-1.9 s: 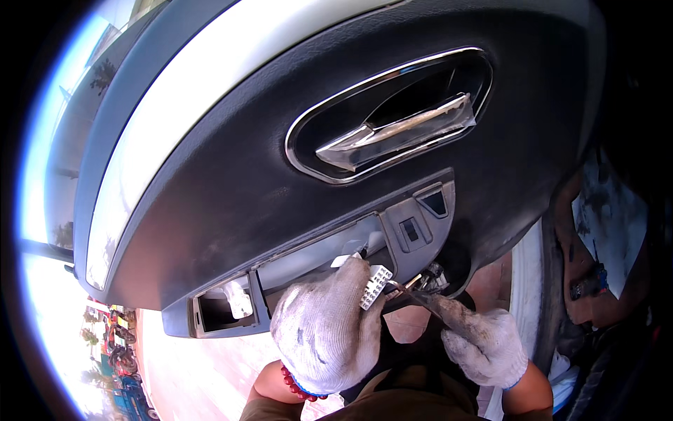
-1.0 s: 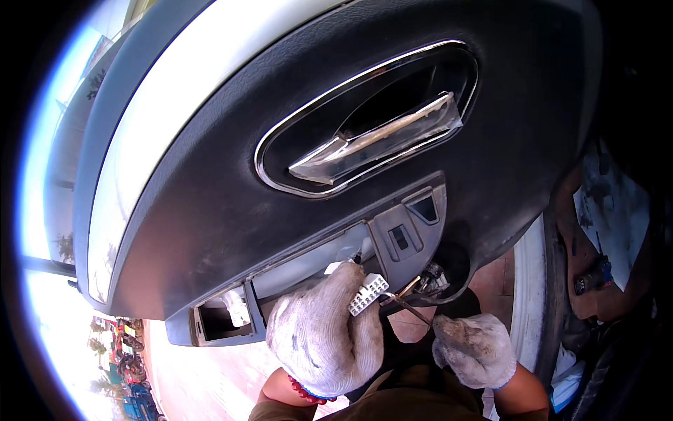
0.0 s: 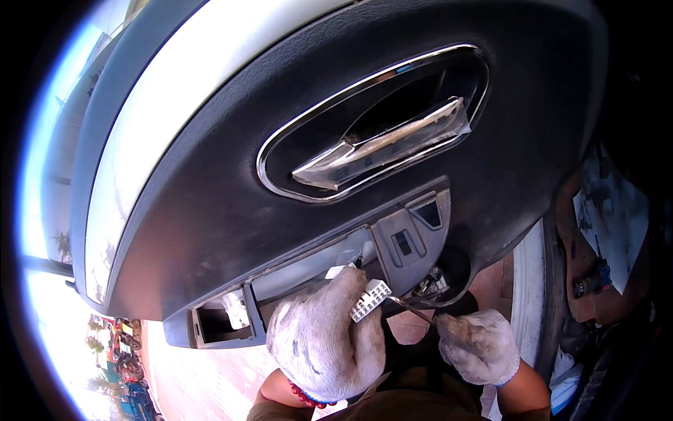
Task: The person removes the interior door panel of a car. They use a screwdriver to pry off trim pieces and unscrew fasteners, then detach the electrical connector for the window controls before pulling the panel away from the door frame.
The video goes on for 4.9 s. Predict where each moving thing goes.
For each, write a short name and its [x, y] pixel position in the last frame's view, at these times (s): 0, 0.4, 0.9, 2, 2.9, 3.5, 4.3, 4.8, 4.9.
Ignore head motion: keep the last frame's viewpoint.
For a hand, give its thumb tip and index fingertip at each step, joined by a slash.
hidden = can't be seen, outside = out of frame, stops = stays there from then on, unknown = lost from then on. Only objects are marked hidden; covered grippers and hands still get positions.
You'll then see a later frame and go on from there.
metal hook pry tool: [427, 318] [430, 315] [440, 321] [428, 317] [504, 313] [607, 295] hidden hidden hidden
white electrical connector: [370, 300] [372, 298] [371, 302] [368, 302] [377, 294] [386, 266] [333, 272] [304, 275] [298, 275]
left hand: [368, 304]/[364, 292] [370, 308]/[362, 283] [369, 305]/[365, 285] [363, 309]/[361, 285] [373, 320]/[361, 274] [369, 278]/[373, 243] [326, 227]/[332, 205] [335, 299]/[320, 245] [305, 293]/[295, 255]
right hand: [445, 345]/[433, 325] [464, 350]/[445, 330] [456, 351]/[439, 330] [439, 348]/[433, 333] [484, 340]/[481, 302] [588, 271]/[596, 261] unknown

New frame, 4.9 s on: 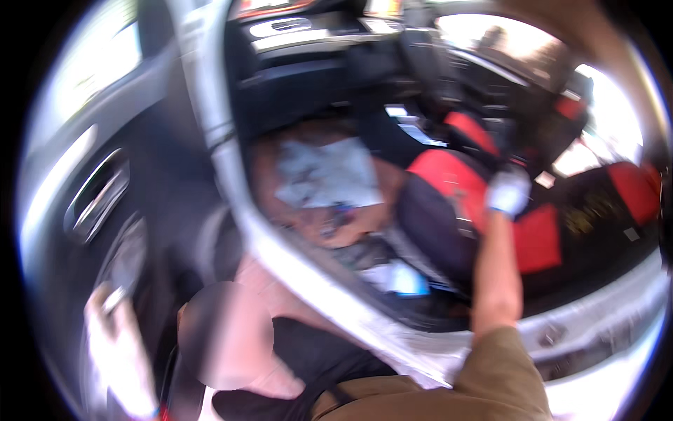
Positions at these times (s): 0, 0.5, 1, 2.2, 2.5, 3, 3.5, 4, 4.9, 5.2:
white electrical connector: [113, 300] [131, 268] [125, 293] [117, 312] [110, 305] [106, 321] [110, 305] [114, 300] [104, 292] [94, 316]
black window switch panel: [503, 145] [228, 235] [156, 353] [107, 384] [93, 390] hidden hidden hidden hidden hidden
left hand: [118, 303]/[107, 289] [132, 277]/[125, 263] [227, 408]/[154, 347] [121, 375]/[94, 361] unknown
right hand: [506, 171]/[508, 169] [325, 246]/[328, 223] [223, 385]/[203, 376] [127, 308]/[106, 299] [113, 304]/[94, 293] [117, 308]/[107, 302] [124, 298]/[108, 291] [125, 298]/[102, 288] [120, 302]/[117, 296] [113, 311]/[111, 307]

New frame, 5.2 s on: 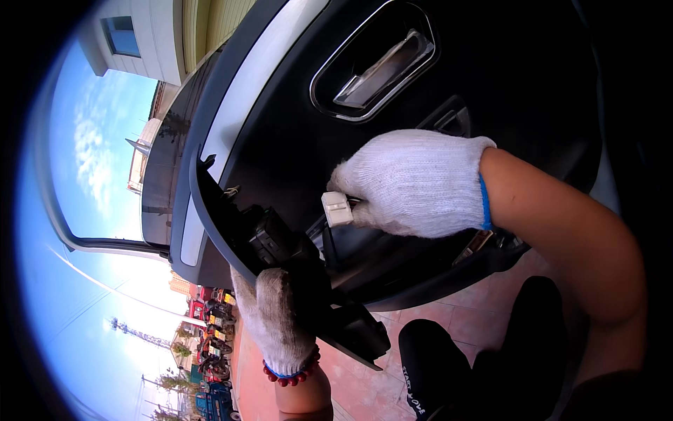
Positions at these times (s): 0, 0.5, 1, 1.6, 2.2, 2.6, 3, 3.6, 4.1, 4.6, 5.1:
white electrical connector: [336, 208] [337, 211] [338, 217] [344, 234] [344, 242] [352, 233] [363, 231] hidden hidden hidden hidden
black window switch panel: [268, 263] [273, 246] [270, 234] [281, 236] [285, 244] [300, 240] [317, 236] [336, 225] [370, 243] [369, 202] [355, 218]
left hand: [294, 256]/[278, 247] [282, 234]/[253, 207] [309, 242]/[278, 216] [299, 241]/[258, 202] [306, 255]/[262, 212] [328, 259]/[271, 202] [334, 248]/[271, 190] [376, 259]/[302, 177] [364, 289]/[297, 219] [359, 237]/[322, 165] [349, 240]/[291, 180]
right hand: [365, 215]/[369, 203] [361, 213]/[354, 195] [367, 218]/[386, 204] [363, 230]/[383, 225] [373, 245]/[389, 222] [376, 239]/[396, 224] [384, 240]/[394, 222] [386, 237]/[392, 212] [425, 224]/[406, 197] [491, 154]/[486, 108] [434, 52]/[439, 19]

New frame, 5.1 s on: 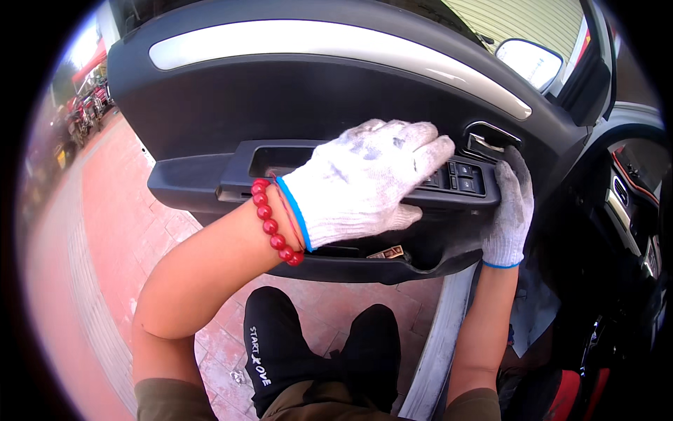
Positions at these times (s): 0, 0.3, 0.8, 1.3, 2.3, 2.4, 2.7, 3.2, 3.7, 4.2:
black window switch panel: [373, 179] [380, 169] [394, 156] [415, 157] [380, 180] [376, 176] [369, 178] [366, 178] [370, 177] [361, 167]
left hand: [413, 199]/[448, 142] [351, 211]/[355, 177] [362, 198]/[360, 166] [354, 204]/[351, 187] [320, 207]/[336, 172] [318, 207]/[335, 172] [315, 206]/[323, 183] [323, 211]/[313, 189] [326, 215]/[317, 189] [306, 190]/[301, 174]
right hand: [505, 165]/[508, 150] [509, 167]/[507, 157] [523, 170]/[522, 156] [526, 171]/[523, 157] [502, 210]/[515, 189] [492, 208]/[503, 185] [469, 213]/[478, 189] [445, 216]/[464, 183] [458, 215]/[471, 190] [506, 202]/[509, 181]

